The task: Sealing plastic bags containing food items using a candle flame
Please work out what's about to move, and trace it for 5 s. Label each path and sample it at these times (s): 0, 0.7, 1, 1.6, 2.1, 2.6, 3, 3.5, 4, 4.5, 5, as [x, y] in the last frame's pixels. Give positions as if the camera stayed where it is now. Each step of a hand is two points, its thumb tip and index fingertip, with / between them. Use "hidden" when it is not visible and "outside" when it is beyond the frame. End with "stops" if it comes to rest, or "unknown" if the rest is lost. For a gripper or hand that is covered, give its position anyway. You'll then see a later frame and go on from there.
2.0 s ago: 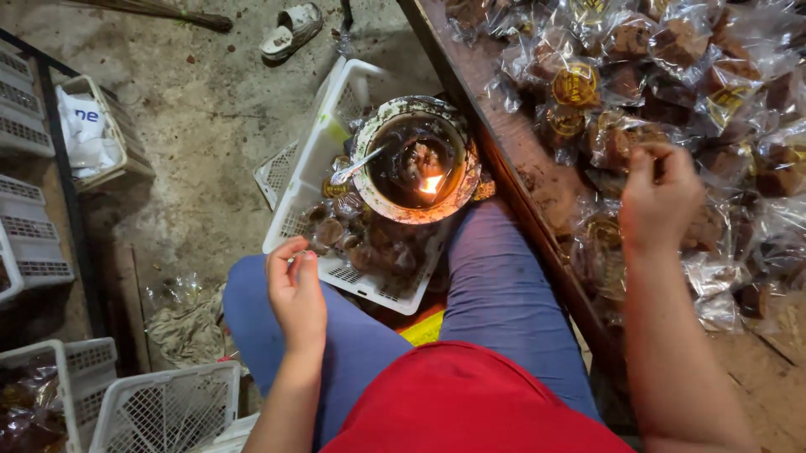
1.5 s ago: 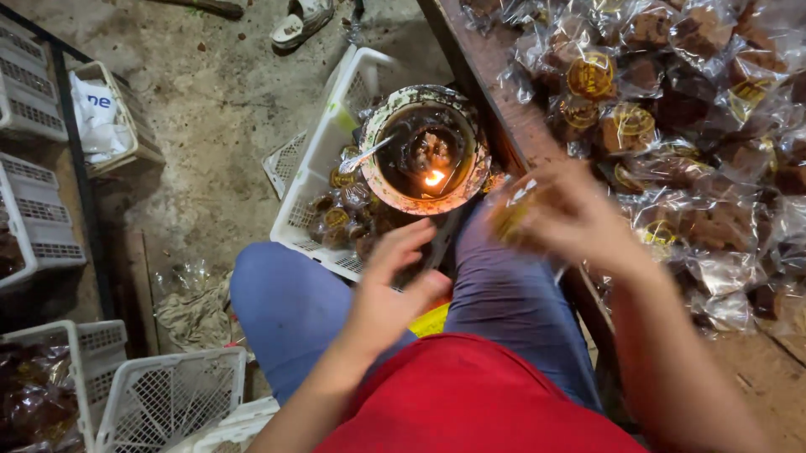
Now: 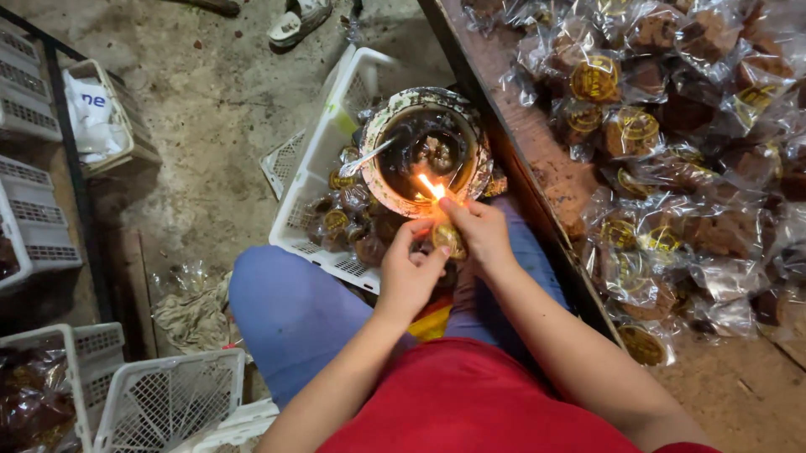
bagged brown cake with gold label: [447, 237] [399, 257] [403, 246] hidden hidden hidden hidden hidden hidden hidden hidden
bagged brown cake with gold label: [594, 78] [594, 78] [594, 78] [594, 78] [594, 78] [594, 78] [535, 162] [435, 266] [429, 237] [454, 272] hidden
left hand: [448, 253]/[431, 224] [387, 293]/[388, 277] [394, 277]/[399, 265] [427, 261]/[431, 263] [400, 280]/[398, 281] [248, 238]/[235, 221] [361, 229]/[357, 224] [437, 251]/[443, 255] [438, 239]/[434, 230] [444, 269]/[456, 264] [378, 272]/[370, 238]
right hand: [445, 205]/[453, 219] [543, 189]/[529, 230] [512, 233]/[491, 266] [452, 323]/[435, 240] [444, 294]/[423, 254] [636, 94]/[670, 90] [567, 125]/[568, 133] [447, 253]/[453, 205] [427, 195]/[454, 193] [446, 244]/[441, 214] [552, 151]/[580, 108]

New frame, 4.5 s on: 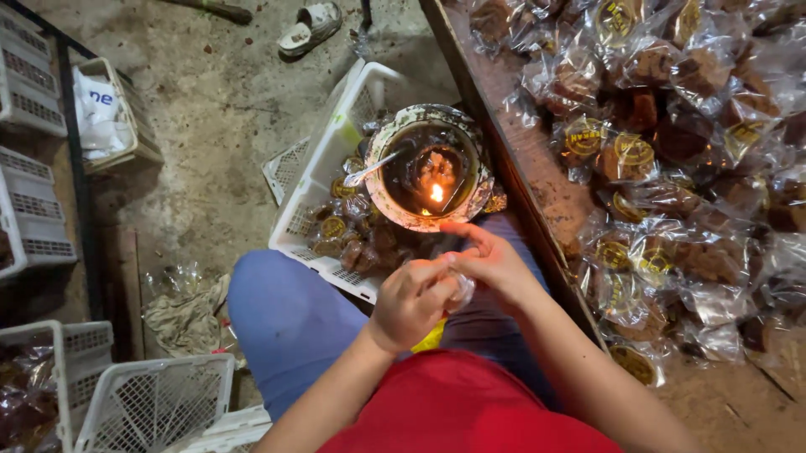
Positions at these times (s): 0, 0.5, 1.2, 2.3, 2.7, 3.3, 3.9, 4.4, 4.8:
bagged brown cake with gold label: [626, 157] [624, 161] [477, 279] [438, 248] [434, 257] hidden hidden hidden hidden
bagged brown cake with gold label: [581, 141] [581, 141] [581, 141] [581, 141] [581, 141] [562, 158] [448, 317] [429, 308] [444, 248]
left hand: [446, 284]/[459, 279] [380, 284]/[374, 249] [478, 288]/[477, 254] [445, 259]/[430, 238] [444, 259]/[427, 247] [387, 265]/[387, 259] [464, 311]/[456, 301] [396, 233]/[380, 229] [445, 270]/[428, 233]
right hand: [449, 259]/[445, 229] [555, 174]/[584, 134] [515, 239]/[517, 233] [447, 222]/[453, 227] [448, 253]/[456, 251] [552, 184]/[576, 153] [459, 281]/[465, 276] [426, 299]/[427, 286] [453, 232]/[455, 232]

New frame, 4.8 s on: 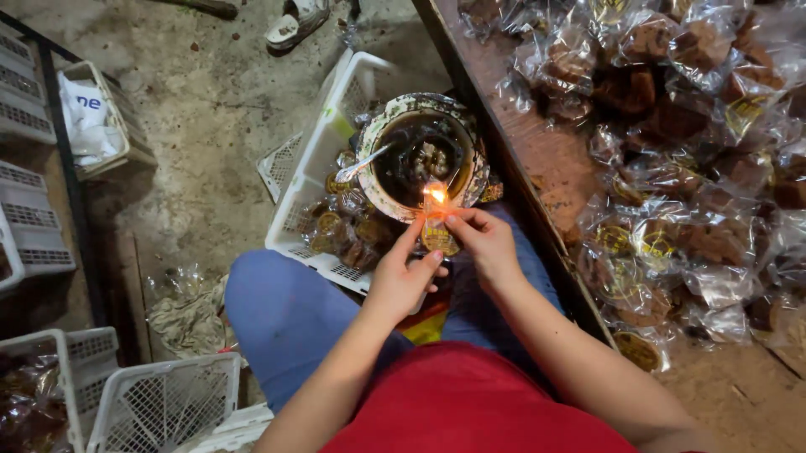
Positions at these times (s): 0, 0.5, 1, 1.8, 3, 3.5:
bagged brown cake with gold label: [437, 235] [409, 247] [404, 252] hidden hidden hidden
bagged brown cake with gold label: [655, 180] [655, 180] [661, 178] [464, 285] [452, 233] [428, 254]
left hand: [439, 258]/[420, 221] [411, 240]/[387, 226] [317, 257]/[311, 237] [447, 270]/[458, 277] [408, 239]/[404, 226] [434, 254]/[420, 240]
right hand: [446, 218]/[448, 219] [422, 262]/[426, 266] [654, 201]/[657, 159] [482, 278]/[475, 207] [456, 221]/[451, 219] [446, 258]/[443, 264]

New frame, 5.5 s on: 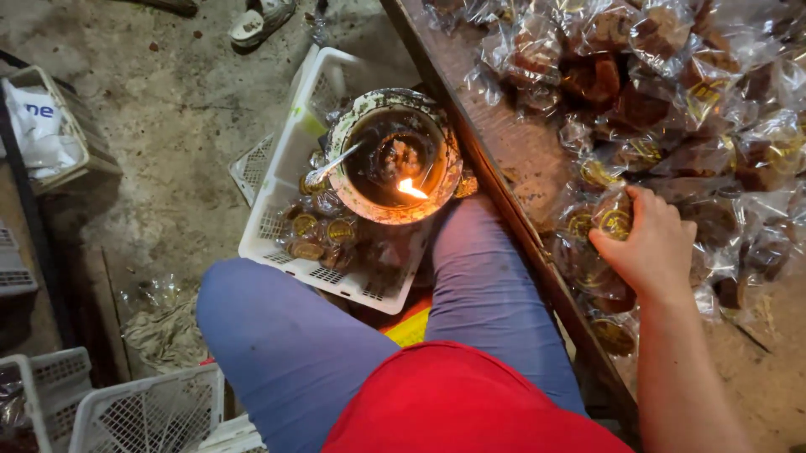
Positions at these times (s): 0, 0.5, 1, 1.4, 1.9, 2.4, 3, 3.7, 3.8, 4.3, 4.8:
bagged brown cake with gold label: [615, 219] [613, 219] [626, 218] [465, 295] [418, 327] [436, 348] [416, 246] [407, 295] [415, 298] hidden hidden
bagged brown cake with gold label: [578, 224] [578, 224] [578, 224] [578, 224] [578, 224] [578, 224] [578, 224] [578, 224] [578, 224] [598, 226] [439, 312]
right hand: [596, 232]/[633, 191] [592, 231]/[629, 191] [589, 242]/[633, 180] [452, 323]/[461, 253] [428, 285]/[439, 285] [420, 270]/[427, 284] [419, 232]/[424, 235] [421, 277]/[437, 294] [425, 278]/[452, 295] [578, 230]/[595, 215] [448, 289]/[450, 259]

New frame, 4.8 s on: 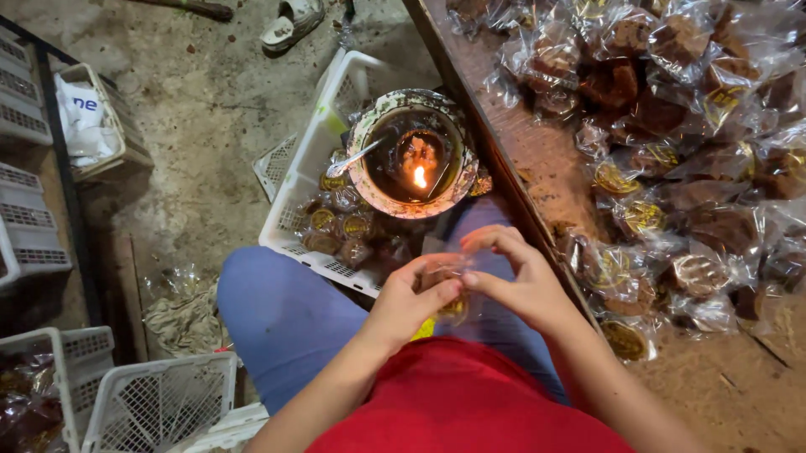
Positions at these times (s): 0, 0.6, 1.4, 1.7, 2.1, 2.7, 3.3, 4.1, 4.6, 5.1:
bagged brown cake with gold label: [451, 292] [415, 289] [409, 243] [376, 253] hidden hidden hidden hidden hidden hidden
bagged brown cake with gold label: [613, 269] [613, 269] [613, 269] [613, 269] [595, 262] [474, 275] [423, 258] [429, 239] [449, 254] [411, 255]
left hand: [468, 288]/[463, 256] [388, 235]/[396, 242] [409, 248]/[394, 228] [368, 250]/[359, 246] [342, 252]/[314, 226] [474, 289]/[475, 258] [447, 267]/[440, 252] [435, 245]/[420, 222] [438, 271]/[437, 264] [401, 277]/[398, 272]
right hand: [460, 281]/[463, 252] [421, 275]/[424, 291] [420, 261]/[427, 271] [500, 253]/[498, 251] [580, 261]/[591, 239] [483, 289]/[476, 271] [439, 276]/[446, 252] [435, 235]/[437, 235] [452, 245]/[450, 219] [538, 211]/[549, 191]

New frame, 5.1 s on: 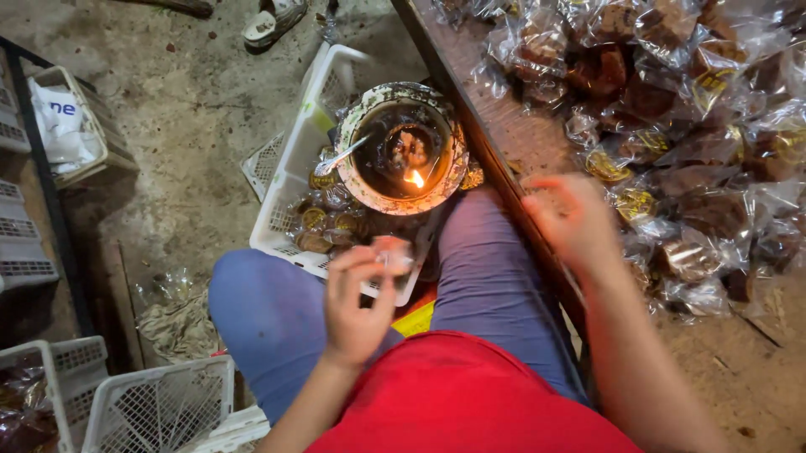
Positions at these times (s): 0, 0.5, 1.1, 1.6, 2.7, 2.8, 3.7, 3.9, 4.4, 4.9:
bagged brown cake with gold label: [606, 165] [460, 239] [406, 284] [413, 235] hidden hidden hidden hidden hidden hidden
bagged brown cake with gold label: [633, 204] [633, 204] [633, 204] [633, 204] [621, 202] [609, 200] [434, 265] [425, 280] [429, 226] [424, 245]
left hand: [388, 276]/[384, 271] [406, 268]/[423, 254] [396, 249]/[402, 253] [418, 243]/[409, 213] [360, 267]/[337, 237] [371, 267]/[355, 237] [433, 250]/[436, 249] [411, 235]/[415, 237] [437, 254]/[417, 218] [416, 236]/[394, 223]
right hand: [523, 203]/[533, 182] [480, 267]/[445, 255] [411, 263]/[412, 271] [418, 208]/[423, 216] [613, 227]/[633, 184] [595, 218]/[612, 180] [443, 269]/[448, 247] [428, 278]/[426, 273] [435, 215]/[436, 217] [435, 261]/[435, 272]

